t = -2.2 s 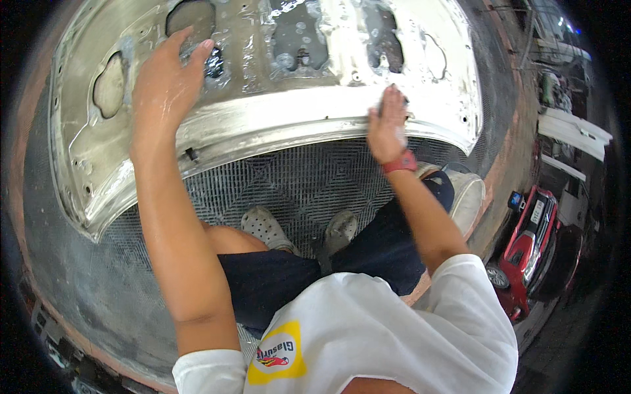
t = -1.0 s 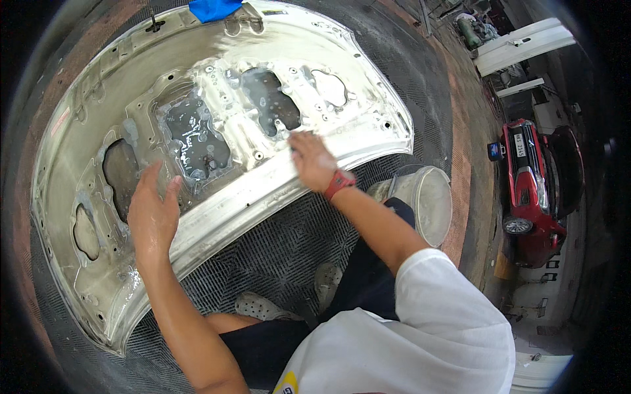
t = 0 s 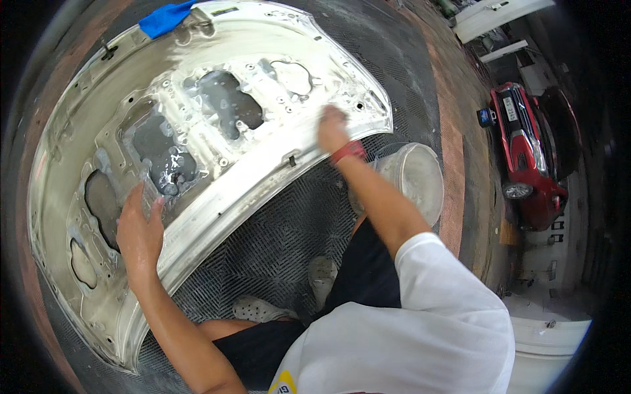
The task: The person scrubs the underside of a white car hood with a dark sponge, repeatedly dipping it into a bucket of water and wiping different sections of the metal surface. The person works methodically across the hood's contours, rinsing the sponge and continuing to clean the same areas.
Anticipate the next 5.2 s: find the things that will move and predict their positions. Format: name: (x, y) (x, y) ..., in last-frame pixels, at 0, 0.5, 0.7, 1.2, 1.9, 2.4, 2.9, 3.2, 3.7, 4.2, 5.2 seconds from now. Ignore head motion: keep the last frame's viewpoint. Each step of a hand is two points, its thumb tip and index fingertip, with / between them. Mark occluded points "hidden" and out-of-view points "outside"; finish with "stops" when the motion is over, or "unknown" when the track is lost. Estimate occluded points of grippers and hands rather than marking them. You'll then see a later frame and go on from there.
dark sponge: (331, 114) (309, 109) (356, 94) (320, 137) (283, 164) (267, 182) (179, 272) (289, 170) (230, 224) (177, 277) (210, 240)
right hand: (314, 131)/(319, 112) (305, 121)/(306, 104) (340, 102)/(344, 87) (308, 146)/(320, 128) (279, 183)/(285, 153) (272, 199)/(269, 167) (206, 287)/(179, 281) (306, 189)/(271, 190) (249, 237)/(230, 232) (196, 292)/(171, 292) (239, 254)/(207, 248)

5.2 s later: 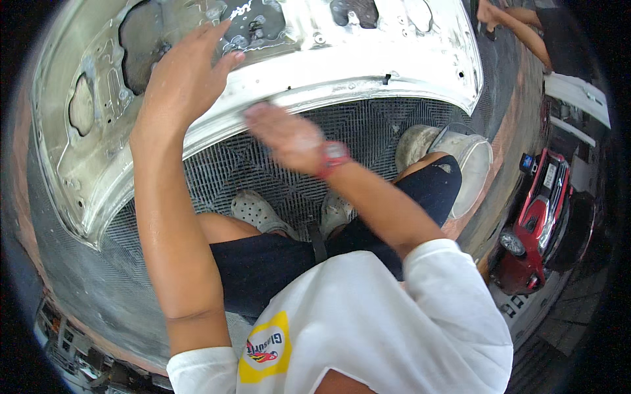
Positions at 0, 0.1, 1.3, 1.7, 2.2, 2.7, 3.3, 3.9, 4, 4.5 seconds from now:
dark sponge: (259, 113) (355, 94) hidden (398, 93) (312, 69) (244, 89) (338, 66) (332, 68) (324, 70) (361, 68)
left hand: (234, 52)/(222, 21) (241, 49)/(231, 20) (313, 138)/(293, 101) (361, 126)/(361, 98) (314, 53)/(294, 36) (242, 119)/(266, 93) (328, 92)/(352, 77) (328, 96)/(345, 74) (325, 96)/(342, 72) (348, 98)/(366, 77)
right hand: (283, 143)/(253, 120) (360, 125)/(344, 94) (441, 155)/(437, 155) (414, 104)/(412, 86) (396, 88)/(388, 47) (500, 81)/(492, 69) (499, 79)/(490, 67) (495, 80)/(487, 67) stops

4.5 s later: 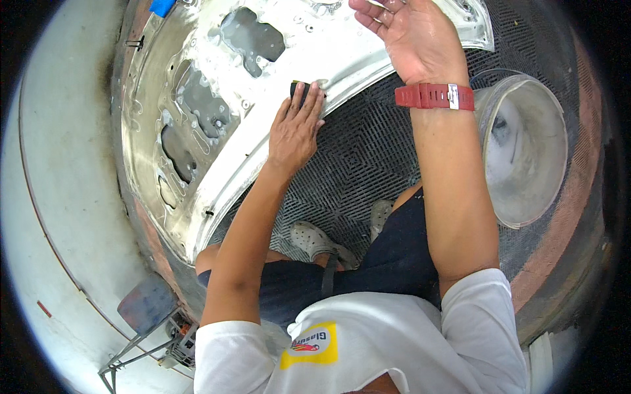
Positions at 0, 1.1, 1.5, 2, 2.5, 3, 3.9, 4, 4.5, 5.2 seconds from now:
dark sponge: (305, 94) (322, 35) (333, 68) (221, 161) (260, 100) (227, 144) (228, 144) (212, 151) (165, 158) (236, 170)
left hand: (312, 128)/(314, 98) (336, 64)/(340, 34) (336, 93)/(354, 63) (239, 159)/(226, 146) (276, 107)/(265, 93) (242, 139)/(232, 129) (231, 148)/(229, 135) (217, 153)/(214, 138) (161, 163)/(171, 154) (212, 170)/(230, 150)
right hand: outside outside outside outside outside outside (313, 1)/(306, 7) (309, 4)/(301, 10) (288, 18)/(282, 21) (237, 155)/(251, 151)

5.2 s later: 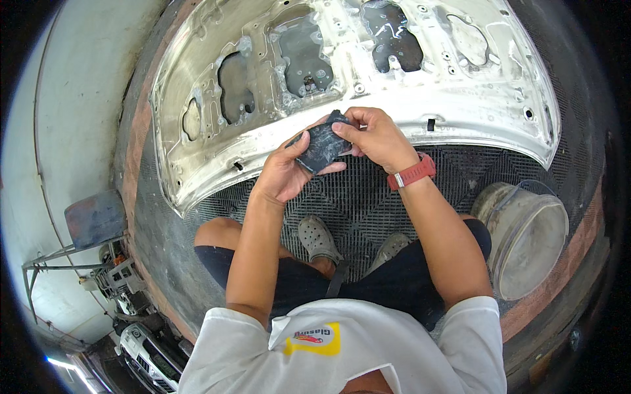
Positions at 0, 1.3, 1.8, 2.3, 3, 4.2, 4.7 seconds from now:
dark sponge: (323, 143) (257, 46) (270, 38) (278, 72) (258, 44) (314, 113) (512, 110)
left hand: (305, 129)/(327, 120) (275, 58)/(273, 43) (281, 53)/(279, 38) (285, 83)/(283, 67) (266, 59)/(268, 42) (318, 119)/(315, 113) (345, 114)/(340, 90)

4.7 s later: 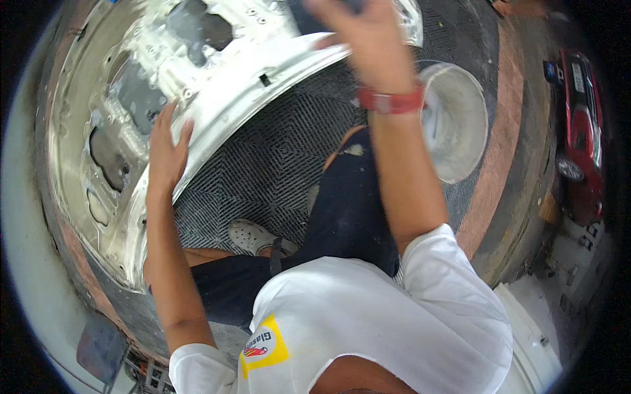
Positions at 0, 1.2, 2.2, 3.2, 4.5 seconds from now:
dark sponge: (320, 14) (407, 69) (189, 62) (171, 47) (176, 44)
left hand: (188, 124)/(177, 106) (208, 141)/(176, 133) (151, 146)/(136, 137) unknown
right hand: (316, 14)/outside (388, 44)/(391, 58) (202, 81)/(185, 64) (186, 60)/(168, 54) (178, 55)/(168, 38)

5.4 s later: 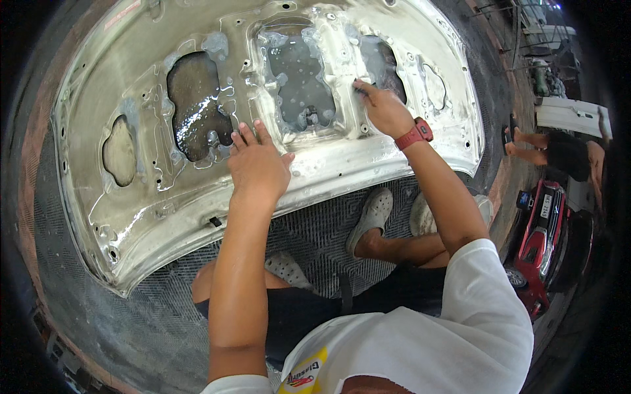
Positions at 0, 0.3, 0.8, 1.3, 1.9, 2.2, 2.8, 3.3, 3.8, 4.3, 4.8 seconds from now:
dark sponge: (364, 89) (364, 85) (359, 78) (371, 53) (362, 120) (352, 140) (344, 126) (304, 139) (337, 133) (320, 126) (335, 122)
right hand: (368, 94)/(361, 80) (366, 94)/(358, 81) (360, 87)/(352, 66) (363, 63)/(361, 45) (371, 139)/(355, 111) (361, 153)/(345, 128) (350, 143)/(342, 115) (318, 158)/(304, 134) (350, 149)/(328, 131) (329, 143)/(315, 122) (336, 143)/(327, 118)

